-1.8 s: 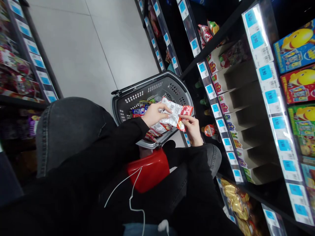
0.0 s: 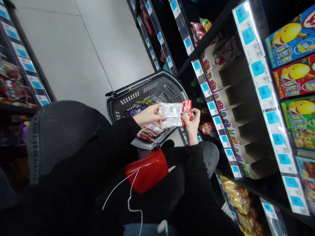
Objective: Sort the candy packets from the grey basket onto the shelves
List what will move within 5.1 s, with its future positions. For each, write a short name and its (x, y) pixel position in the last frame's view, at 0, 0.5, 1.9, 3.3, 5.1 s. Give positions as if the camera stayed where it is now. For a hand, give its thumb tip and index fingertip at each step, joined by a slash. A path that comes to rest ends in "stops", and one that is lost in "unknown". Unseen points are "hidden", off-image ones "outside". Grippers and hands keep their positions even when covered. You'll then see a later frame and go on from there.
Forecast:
red and white candy packet: (175, 114) (174, 113) (169, 121) (157, 122) hidden
right hand: (182, 114)/(189, 110) (182, 115)/(182, 113) (184, 120)/(179, 120) (165, 125)/(159, 123) (217, 59)/(220, 54)

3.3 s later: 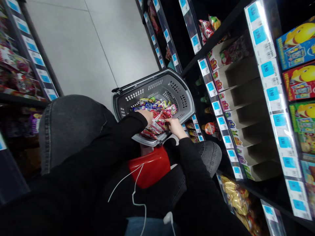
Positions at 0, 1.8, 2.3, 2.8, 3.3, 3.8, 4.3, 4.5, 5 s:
red and white candy packet: hidden (229, 52) (223, 55) (181, 114) (181, 111) (181, 111) (179, 113) stops
left hand: (152, 123)/(152, 116) (148, 113)/(149, 108) (158, 108)/(159, 106) (162, 101)/(173, 90) (173, 111)/(176, 97) (173, 113)/(177, 105) (169, 112)/(173, 110) (169, 112)/(170, 110) (167, 108)/(172, 108)
right hand: (168, 123)/(163, 121) (224, 58)/(228, 53) (233, 61)/(232, 55) (194, 111)/(188, 112) (197, 116)/(208, 104) (187, 116)/(186, 112) (185, 117)/(183, 115) (183, 118)/(180, 115) (183, 118)/(180, 114)

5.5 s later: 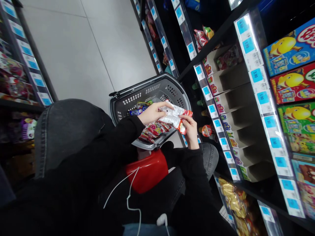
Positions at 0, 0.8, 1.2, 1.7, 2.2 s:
left hand: (166, 114)/(174, 110) (168, 113)/(167, 112) (169, 111)/(165, 111) (167, 112)/(165, 104) (170, 116)/(173, 109)
right hand: (182, 121)/(179, 118) (175, 119)/(172, 117) (179, 119)/(176, 119) (185, 118)/(191, 113) (187, 119)/(187, 114)

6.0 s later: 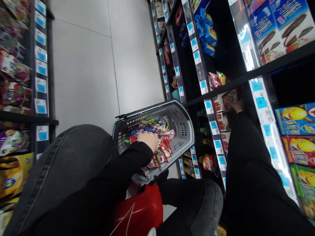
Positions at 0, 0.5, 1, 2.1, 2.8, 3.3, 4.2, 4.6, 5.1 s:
red and white candy packet: hidden (230, 101) (235, 111) hidden hidden hidden hidden hidden hidden
left hand: (155, 139)/(155, 138) (153, 142)/(152, 138) (131, 179)/(139, 175) unknown

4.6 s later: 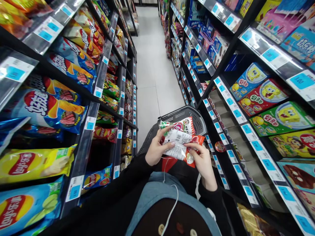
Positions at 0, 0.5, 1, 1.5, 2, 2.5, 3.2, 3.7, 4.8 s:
red and white candy packet: (182, 146) (181, 147) (185, 147) (185, 150) (182, 154) (180, 156) (180, 134) (181, 134) (184, 131)
left hand: (175, 143)/(171, 125) (168, 136)/(169, 126) (172, 142)/(174, 148) (177, 142)/(176, 147) (173, 152)/(174, 151) (172, 161)/(183, 149) (178, 141)/(179, 133) (176, 136)/(177, 132) (181, 140)/(181, 128)
right hand: (190, 148)/(184, 146) (192, 146)/(186, 146) (199, 148)/(193, 148) (191, 151)/(187, 150) (188, 154)/(183, 154) (188, 152)/(182, 155) (180, 142)/(182, 147) (182, 143)/(181, 146) (182, 141)/(184, 139)

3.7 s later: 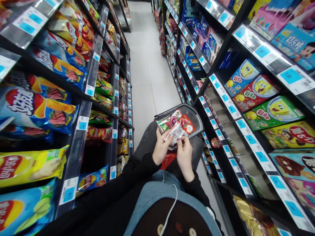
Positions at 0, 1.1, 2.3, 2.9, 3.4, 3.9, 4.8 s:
red and white candy packet: (178, 130) (181, 128) (181, 129) (171, 140) (183, 124) hidden hidden
red and white candy packet: (169, 122) (172, 121) hidden (182, 151) (119, 126) (125, 142) (157, 142)
red and white candy packet: hidden hidden hidden hidden (131, 134) (140, 147) (153, 144)
left hand: (173, 133)/(174, 128) (178, 136)/(178, 125) (181, 143)/(175, 129) (169, 152)/(170, 135) (112, 136)/(109, 123) (117, 146)/(126, 132) (148, 142)/(149, 132)
right hand: (179, 139)/(178, 142) (179, 138)/(181, 135) (183, 132)/(195, 126) (175, 129)/(178, 132) (187, 126)/(186, 125) unknown

